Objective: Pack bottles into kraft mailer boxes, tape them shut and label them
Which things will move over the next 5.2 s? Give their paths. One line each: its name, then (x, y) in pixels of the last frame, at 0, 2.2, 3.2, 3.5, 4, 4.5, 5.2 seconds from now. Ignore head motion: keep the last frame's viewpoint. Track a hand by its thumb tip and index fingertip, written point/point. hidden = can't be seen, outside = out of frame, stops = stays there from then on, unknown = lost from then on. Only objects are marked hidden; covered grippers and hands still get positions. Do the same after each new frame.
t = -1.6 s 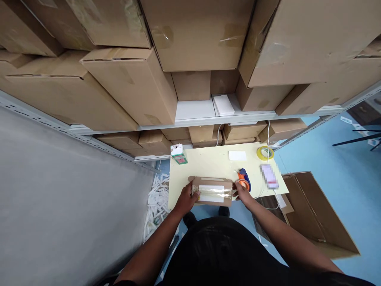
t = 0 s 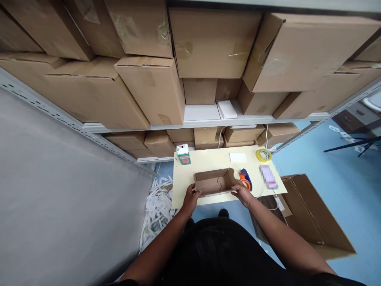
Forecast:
kraft mailer box with white labels: (214, 182) outside outside outside (211, 228) (213, 185) (208, 181)
small wad of white filler paper: hidden hidden hidden outside (215, 227) (216, 185) (213, 181)
left hand: (199, 190)/(197, 185) outside unknown
right hand: (233, 186)/(232, 182) outside outside outside (225, 207)/(223, 205) (229, 182)/(227, 180) (223, 167)/(222, 165)

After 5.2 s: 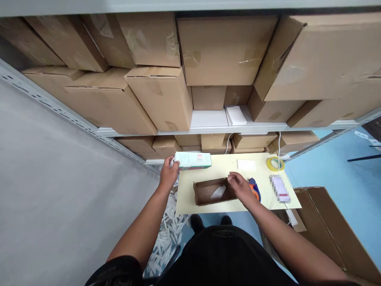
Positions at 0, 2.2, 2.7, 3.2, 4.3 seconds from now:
kraft mailer box with white labels: (213, 191) outside outside outside outside
green and pink bottle carton: (193, 160) outside outside outside outside
right hand: (229, 178)/(228, 175) outside outside outside outside

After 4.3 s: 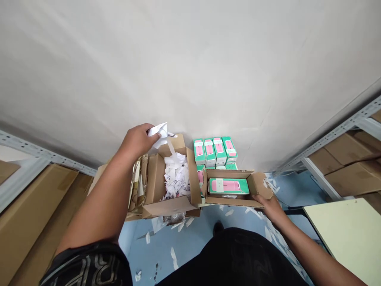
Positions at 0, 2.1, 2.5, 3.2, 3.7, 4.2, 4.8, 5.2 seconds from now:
kraft mailer box with white labels: (233, 188) outside outside outside outside outside outside outside
green and pink bottle carton: (229, 186) outside outside hidden hidden hidden hidden hidden
handful of white filler paper: (160, 133) outside outside hidden hidden hidden hidden hidden
left hand: (160, 136)/(158, 133) outside outside outside outside outside outside outside
right hand: (255, 195)/(254, 195) outside outside outside outside outside outside outside

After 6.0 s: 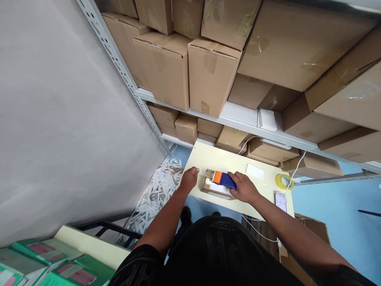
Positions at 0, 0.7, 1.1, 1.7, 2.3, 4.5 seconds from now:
kraft mailer box with white labels: (217, 188) (216, 186) (218, 187) (225, 185) (227, 184) (228, 173)
orange and blue tape dispenser: (224, 180) (219, 180) (219, 180) (253, 188) (245, 203) (235, 204)
left hand: (197, 170)/(198, 174) (205, 184)/(206, 172) (215, 195)/(214, 171) (214, 194)/(215, 171) (215, 195)/(215, 170) (241, 181)/(242, 179)
right hand: (232, 189)/(227, 174) (227, 188)/(224, 175) (226, 186)/(224, 174) (258, 195)/(258, 181) (247, 201)/(248, 199) (242, 206)/(241, 204)

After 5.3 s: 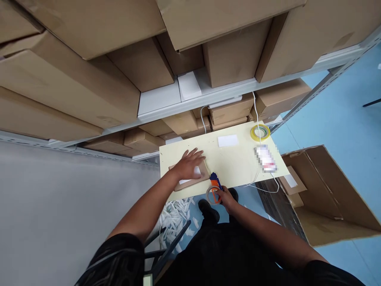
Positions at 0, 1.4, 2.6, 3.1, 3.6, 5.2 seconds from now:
kraft mailer box with white labels: (189, 175) (191, 172) (190, 167) (187, 171) (183, 164) (186, 164)
orange and blue tape dispenser: (214, 188) (217, 166) hidden (214, 171) hidden (213, 204)
left hand: (199, 176)/(204, 160) (192, 194)/(189, 171) (204, 182)/(191, 167) (193, 194)/(192, 171) (198, 173)/(186, 161) (196, 180)/(188, 164)
right hand: (215, 191)/(217, 188) (220, 164)/(221, 164) unknown

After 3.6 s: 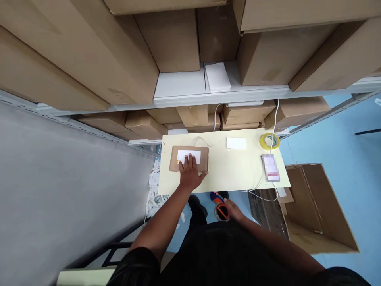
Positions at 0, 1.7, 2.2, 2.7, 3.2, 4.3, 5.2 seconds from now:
kraft mailer box with white labels: (189, 159) (193, 160) (195, 164) (195, 163) (195, 166) stops
orange and blue tape dispenser: hidden (216, 205) (224, 190) (211, 202) (234, 171) (232, 167) (232, 167)
left hand: (204, 171)/(193, 156) (202, 178)/(195, 160) (192, 163)/(187, 148) (192, 163)/(180, 152) (190, 167)/(178, 157) (182, 160)/(182, 163) (180, 173)/(178, 167)

